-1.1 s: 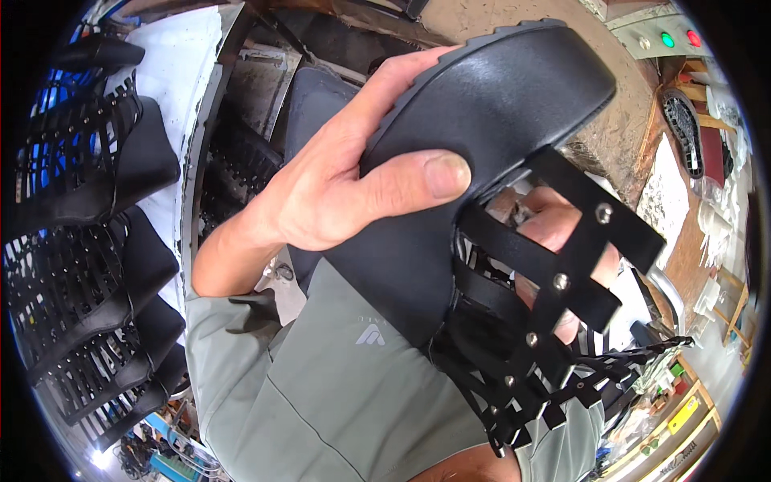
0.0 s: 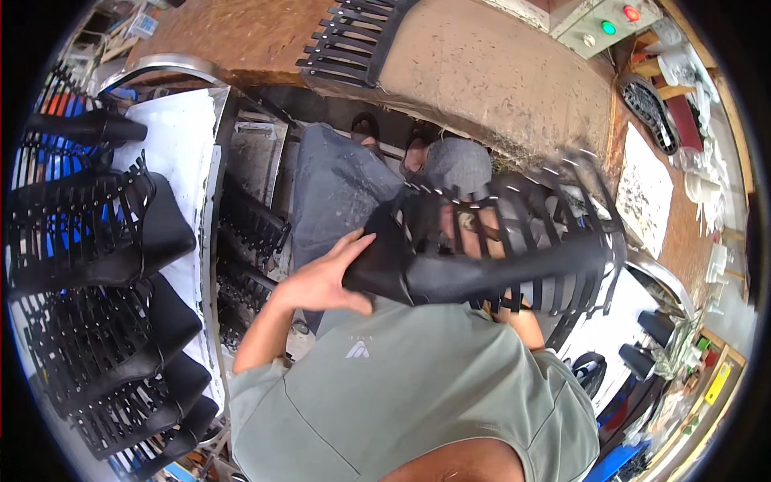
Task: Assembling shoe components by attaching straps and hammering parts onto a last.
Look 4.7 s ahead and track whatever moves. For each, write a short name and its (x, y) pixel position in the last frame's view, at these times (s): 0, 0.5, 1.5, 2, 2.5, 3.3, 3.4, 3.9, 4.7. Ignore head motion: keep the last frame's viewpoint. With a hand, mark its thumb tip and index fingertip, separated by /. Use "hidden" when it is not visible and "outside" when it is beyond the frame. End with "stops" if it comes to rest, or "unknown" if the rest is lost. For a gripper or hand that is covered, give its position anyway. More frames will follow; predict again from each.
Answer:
black wedge gladiator sandal: (452, 259) (487, 239) (458, 203) (461, 232) (458, 240) (395, 251) (406, 243) (437, 224) (442, 226)
wooden-handled hammer: (470, 223) (483, 214) (523, 184) (524, 231) (521, 230) (524, 319) (531, 325) (522, 232) (510, 304)
left hand: (367, 304)/(369, 236) (409, 277)/(392, 198) (479, 200)/(488, 149) (464, 163)/(460, 169) (464, 150)/(461, 175) (356, 154)/(392, 175) (363, 144)/(384, 170) (327, 215)/(385, 164) (362, 245)/(376, 196)
right hand: (441, 225)/(444, 211) (438, 196)/(414, 190) (566, 110)/(501, 113) (550, 226)/(507, 204) (551, 235)/(516, 211) (463, 316)/(456, 294) (458, 320)/(455, 292) (523, 261)/(481, 238) (513, 319)/(469, 295)

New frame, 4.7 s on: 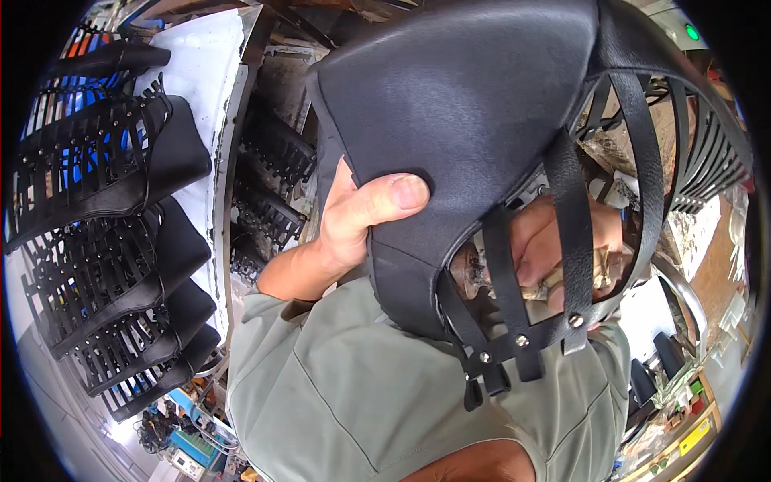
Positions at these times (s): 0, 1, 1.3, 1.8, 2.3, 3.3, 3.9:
black wedge gladiator sandal: (506, 181) (511, 184) (492, 181) (511, 193) (497, 160) outside outside
wooden-handled hammer: (545, 287) (612, 291) (594, 319) (542, 309) (589, 311) (631, 131) (631, 131)
left hand: (402, 181)/(429, 127) (432, 163)/(468, 134) (411, 165)/(445, 139) (406, 175)/(445, 137) (398, 163)/(423, 135) (314, 46)/outside (337, 11)/outside
right hand: (566, 322)/(524, 277) (548, 338)/(555, 315) (511, 349)/(507, 297) (553, 303)/(539, 256) (518, 345)/(496, 323) (525, 210)/(589, 110) (643, 87)/(649, 74)

